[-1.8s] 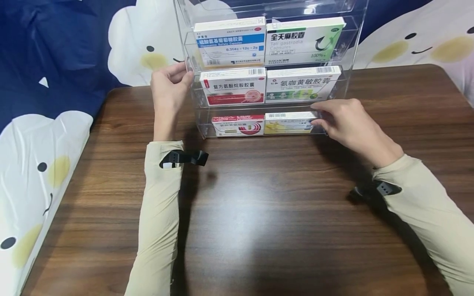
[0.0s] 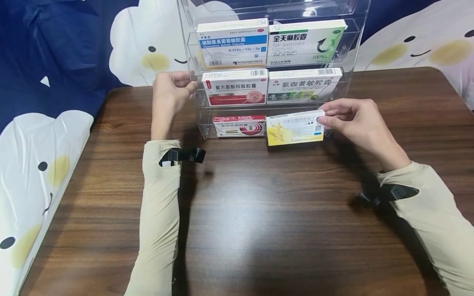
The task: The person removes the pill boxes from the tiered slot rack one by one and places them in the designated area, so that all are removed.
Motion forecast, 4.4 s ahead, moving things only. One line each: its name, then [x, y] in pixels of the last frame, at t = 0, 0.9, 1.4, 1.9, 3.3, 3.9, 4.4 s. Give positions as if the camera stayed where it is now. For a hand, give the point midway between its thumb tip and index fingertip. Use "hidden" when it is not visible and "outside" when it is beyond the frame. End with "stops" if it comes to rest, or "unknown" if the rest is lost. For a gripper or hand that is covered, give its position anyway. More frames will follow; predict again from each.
yellow and white pill box: [295, 128] [291, 149] stops
right hand: [325, 116] [317, 137] [298, 158] [297, 154] [268, 125] [270, 123] [271, 121]

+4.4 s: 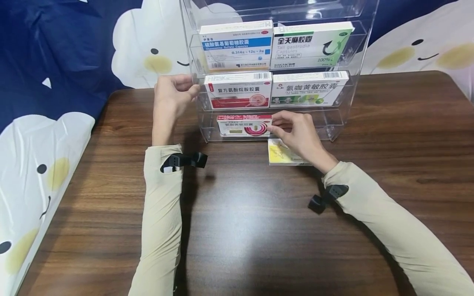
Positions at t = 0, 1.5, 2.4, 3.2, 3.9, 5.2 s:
small white pill box with magenta swirl: [244, 126] [240, 143] [239, 153] [242, 152] stops
white pill box with green cartoon strip: [308, 89] [308, 89] [308, 89] [308, 89] [308, 89] [316, 75]
right hand: [274, 125] [270, 141] [256, 161] [261, 158] [298, 107] [353, 67]

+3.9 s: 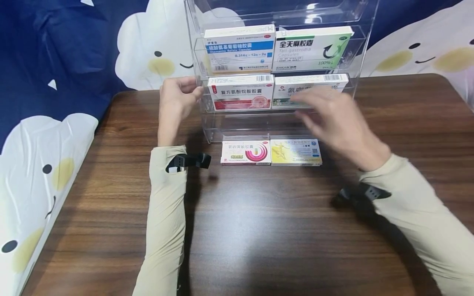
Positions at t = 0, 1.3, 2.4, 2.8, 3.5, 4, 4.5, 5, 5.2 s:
white pill box with green cartoon strip: [309, 91] [317, 77] [311, 117] [311, 138] [308, 173] [307, 180] stops
right hand: [299, 109] [353, 70] [348, 112] [345, 130] [339, 162] [336, 166] [320, 179] [316, 192] [313, 183]

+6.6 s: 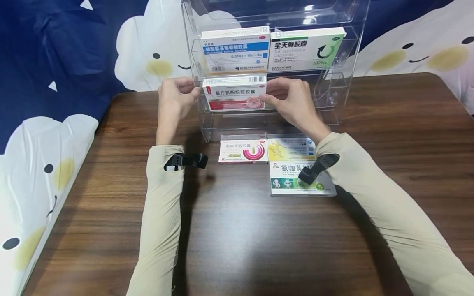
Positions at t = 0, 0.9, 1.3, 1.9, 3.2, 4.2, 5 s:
white pill box with red band: [235, 93] [242, 83] [253, 92] [254, 124] [243, 174] stops
right hand: [267, 92] [277, 82] [289, 94] [289, 123] [274, 161] [251, 195] [255, 181]

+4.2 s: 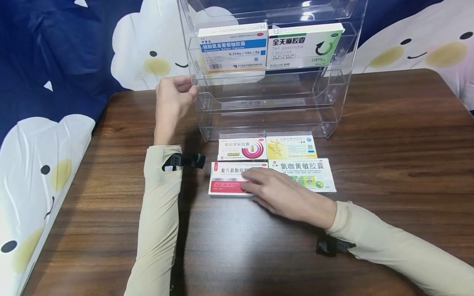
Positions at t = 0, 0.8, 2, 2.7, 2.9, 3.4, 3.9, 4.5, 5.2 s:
white and green pill box with circular arrow: [304, 47] [304, 47] [304, 47] [311, 37] [314, 36] [330, 40] [332, 70] [334, 102] [314, 161]
right hand: [251, 193] [255, 179] [338, 28] [341, 26] [353, 24] [375, 29] unknown

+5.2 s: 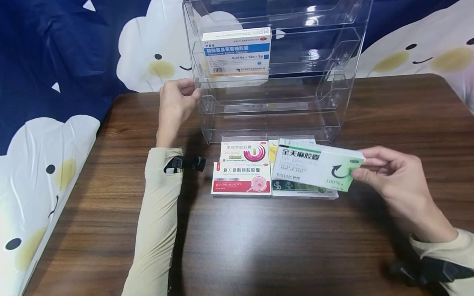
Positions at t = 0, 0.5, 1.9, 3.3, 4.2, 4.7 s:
white and green pill box with circular arrow: [316, 165] [310, 189] [304, 219] stops
right hand: [356, 164] [345, 185] [327, 218] [307, 228] [310, 228] [307, 112]

